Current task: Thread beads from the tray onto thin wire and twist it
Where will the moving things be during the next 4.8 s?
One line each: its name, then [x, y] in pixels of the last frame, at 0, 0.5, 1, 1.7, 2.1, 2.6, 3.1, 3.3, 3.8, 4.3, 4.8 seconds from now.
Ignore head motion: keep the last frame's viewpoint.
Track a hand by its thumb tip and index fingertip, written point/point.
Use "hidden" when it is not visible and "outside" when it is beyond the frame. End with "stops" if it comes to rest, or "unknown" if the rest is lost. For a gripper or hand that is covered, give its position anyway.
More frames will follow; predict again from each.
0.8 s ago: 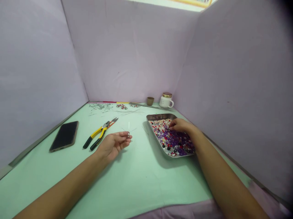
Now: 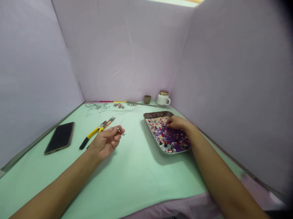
thin wire with beads: [121, 130] [122, 134] [123, 137] [123, 138] [125, 136] [127, 135] [123, 133] [121, 136] [123, 137] stops
left hand: [118, 130]/[118, 128] [120, 133]/[121, 132] [122, 133]/[123, 134] [124, 134]/[125, 136] [125, 137]/[128, 134] [124, 142]/[129, 134] [121, 132]/[122, 132] [122, 133]/[123, 133] [123, 135]/[124, 134] stops
right hand: [168, 127]/[166, 127] [178, 124]/[174, 124] unknown

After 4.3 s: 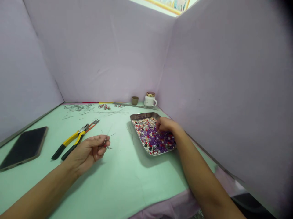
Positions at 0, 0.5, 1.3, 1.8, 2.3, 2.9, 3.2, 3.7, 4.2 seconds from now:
thin wire with beads: [107, 142] [107, 143] [109, 141] [110, 141] [112, 143] stops
left hand: [106, 140]/[108, 139] [107, 140]/[108, 140] [108, 142]/[111, 139] [111, 143]/[112, 141] [112, 144]/[113, 142] [113, 144]/[114, 143] [113, 144]/[114, 142] [112, 149]/[115, 143] [112, 148]/[115, 143]
right hand: [160, 133]/[157, 131] [159, 134]/[156, 132] [159, 134]/[156, 132] [159, 129]/[157, 128] [150, 138]/[146, 135] [147, 138]/[141, 136] [154, 129]/[150, 128] [149, 133]/[146, 133] [149, 131]/[147, 131]

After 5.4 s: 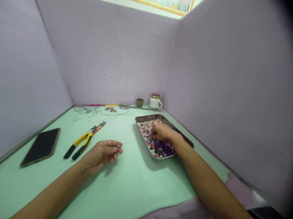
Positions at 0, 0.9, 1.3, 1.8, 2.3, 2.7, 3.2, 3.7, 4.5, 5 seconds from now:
thin wire with beads: [119, 146] [114, 144] [112, 142] [111, 142] [111, 142] [111, 142] [112, 142] [115, 139] [112, 146] [110, 146]
left hand: [119, 149]/[121, 146] [114, 142]/[113, 151] [114, 143]/[112, 152] [114, 143]/[111, 151] [113, 143]/[112, 151] [114, 143]/[112, 152] [113, 143]/[112, 151] [114, 141]/[114, 139] [113, 140]/[114, 141] [111, 141]/[110, 145]
right hand: [156, 136]/[154, 137] [122, 132]/[121, 133] [122, 133]/[122, 132] [123, 131]/[122, 132] [123, 132]/[123, 132] [123, 132]/[123, 132] [122, 134]/[122, 134] [123, 133]/[120, 132] [112, 149]/[111, 155] [108, 149]/[110, 150]

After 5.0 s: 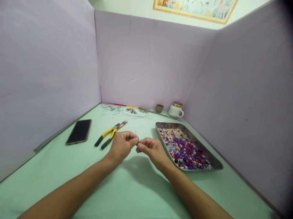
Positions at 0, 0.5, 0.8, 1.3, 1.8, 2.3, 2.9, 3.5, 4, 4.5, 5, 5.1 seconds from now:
thin wire with beads: [138, 143] [140, 141] [137, 147] [134, 152] [137, 143] [137, 146] [140, 143] [137, 147] [137, 148] [137, 149] [139, 142] [139, 141]
left hand: [139, 139]/[138, 142] [138, 139]/[136, 143] [135, 141]/[136, 144] [138, 144]/[141, 144] [134, 138]/[135, 141] [139, 142]/[137, 145] [135, 133]/[135, 135] [139, 143]/[137, 145] [142, 148]/[141, 150] [138, 146]/[141, 146] [141, 141]/[139, 143] [140, 140]/[138, 143]
right hand: [137, 146]/[137, 147] [141, 143]/[140, 145] [138, 150]/[138, 154] [136, 155]/[135, 160] [137, 144]/[137, 148] [137, 150]/[137, 152] [140, 146]/[139, 148] [138, 151]/[137, 153] [129, 168]/[129, 171] [137, 156]/[134, 159] [140, 144]/[139, 146] [140, 143]/[139, 144]

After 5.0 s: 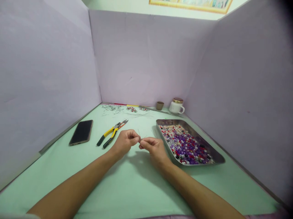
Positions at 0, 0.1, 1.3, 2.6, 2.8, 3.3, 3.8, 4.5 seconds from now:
thin wire with beads: [140, 139] [140, 139] [138, 140] [140, 139] [139, 137] [135, 134] [134, 134] [136, 136]
left hand: [141, 139]/[139, 141] [140, 138]/[138, 141] [138, 133]/[138, 136] [138, 134]/[138, 137] [135, 132]/[136, 134] [131, 130]/[131, 131] [132, 130]/[132, 131] [136, 133]/[136, 135]
right hand: [140, 142]/[139, 144] [140, 141]/[139, 142] [139, 142]/[139, 140] [145, 135]/[145, 138] [147, 134]/[143, 137] [146, 144]/[141, 136] [144, 145]/[138, 137] [143, 145]/[137, 138]

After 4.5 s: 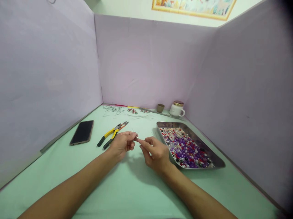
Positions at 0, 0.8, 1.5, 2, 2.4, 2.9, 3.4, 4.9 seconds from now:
thin wire with beads: [137, 137] [141, 145] [142, 144] [138, 141] [140, 142] [141, 141] [145, 142] [161, 127]
yellow and black pliers: [112, 133] [112, 133] [112, 133] [112, 133] [112, 133] [112, 133] [112, 133] [142, 141]
left hand: [137, 134]/[136, 137] [141, 140]/[140, 145] [142, 141]/[142, 146] [139, 139]/[140, 142] [141, 138]/[141, 140] [142, 140]/[142, 143] [135, 132]/[133, 136] [139, 153]/[148, 145]
right hand: [144, 147]/[137, 139] [146, 139]/[144, 135] [144, 141]/[144, 145] [155, 133]/[154, 138] [155, 132]/[153, 130] [142, 143]/[141, 143] [146, 140]/[145, 143] [164, 128]/[163, 131]

